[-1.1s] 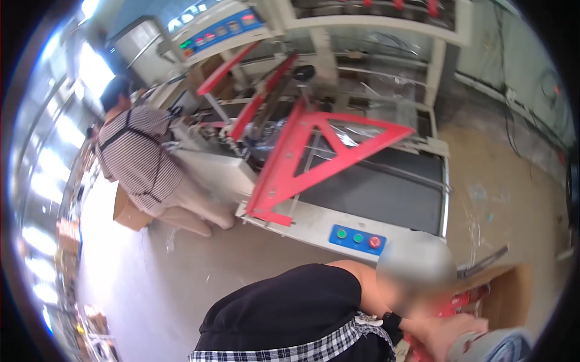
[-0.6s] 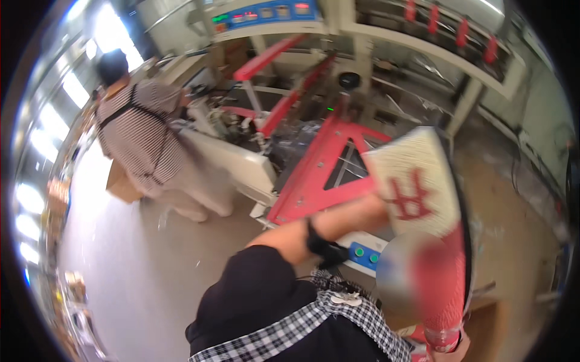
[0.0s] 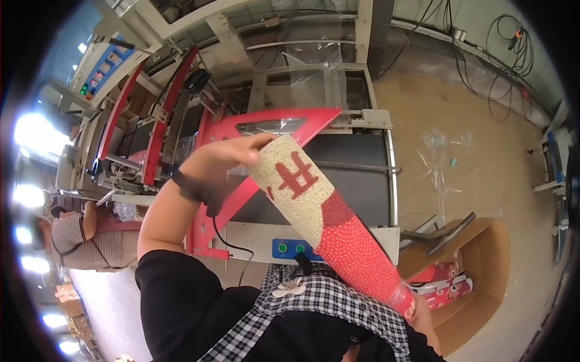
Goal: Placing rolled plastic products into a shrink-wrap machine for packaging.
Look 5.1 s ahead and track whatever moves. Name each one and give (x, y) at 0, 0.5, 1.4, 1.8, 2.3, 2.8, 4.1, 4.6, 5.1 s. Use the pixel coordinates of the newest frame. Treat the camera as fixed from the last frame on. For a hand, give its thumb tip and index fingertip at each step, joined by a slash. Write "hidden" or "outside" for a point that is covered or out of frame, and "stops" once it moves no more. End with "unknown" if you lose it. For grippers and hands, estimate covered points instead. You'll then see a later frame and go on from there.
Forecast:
rolled red and cream mat: (343, 237) (425, 178) (332, 151) (294, 143) (234, 143) (232, 148) hidden hidden hidden
rolled red and cream mat: hidden hidden hidden hidden hidden hidden (422, 298) (417, 298) (419, 318)
left hand: (263, 167)/(288, 145) (345, 170)/(339, 147) (309, 208)/(309, 193) (201, 185)/(196, 181) (196, 184)/(205, 186) (195, 183)/(202, 185) (363, 293)/(369, 278) (367, 289)/(385, 272) (394, 314)/(388, 318)
right hand: (396, 314)/(406, 293) (480, 201)/(487, 177) (384, 164)/(379, 137) (374, 164)/(372, 131) (407, 165)/(413, 157) (368, 159)/(373, 154) (378, 315)/(379, 320) (378, 301)/(376, 310) (385, 332)/(380, 321)

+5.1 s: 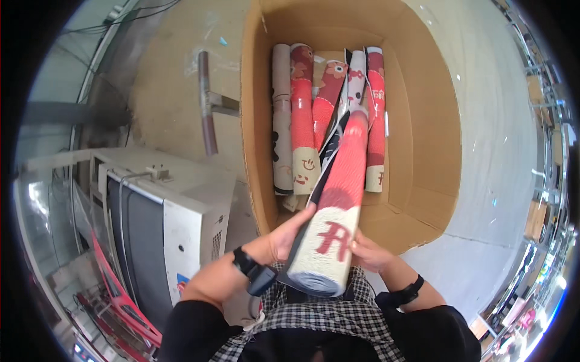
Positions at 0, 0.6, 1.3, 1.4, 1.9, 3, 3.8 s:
rolled red and cream mat: (344, 176) (336, 208) (213, 219) (194, 178) (160, 129) (171, 188) (162, 240)
left hand: (316, 215)/(327, 221) (291, 275)/(291, 241) (143, 300)/(121, 283) (140, 280)/(122, 262) (119, 219)/(119, 206) (152, 328)/(158, 320) (156, 326)/(160, 321)
right hand: (351, 232)/(341, 221) (366, 183)/(342, 174) unknown

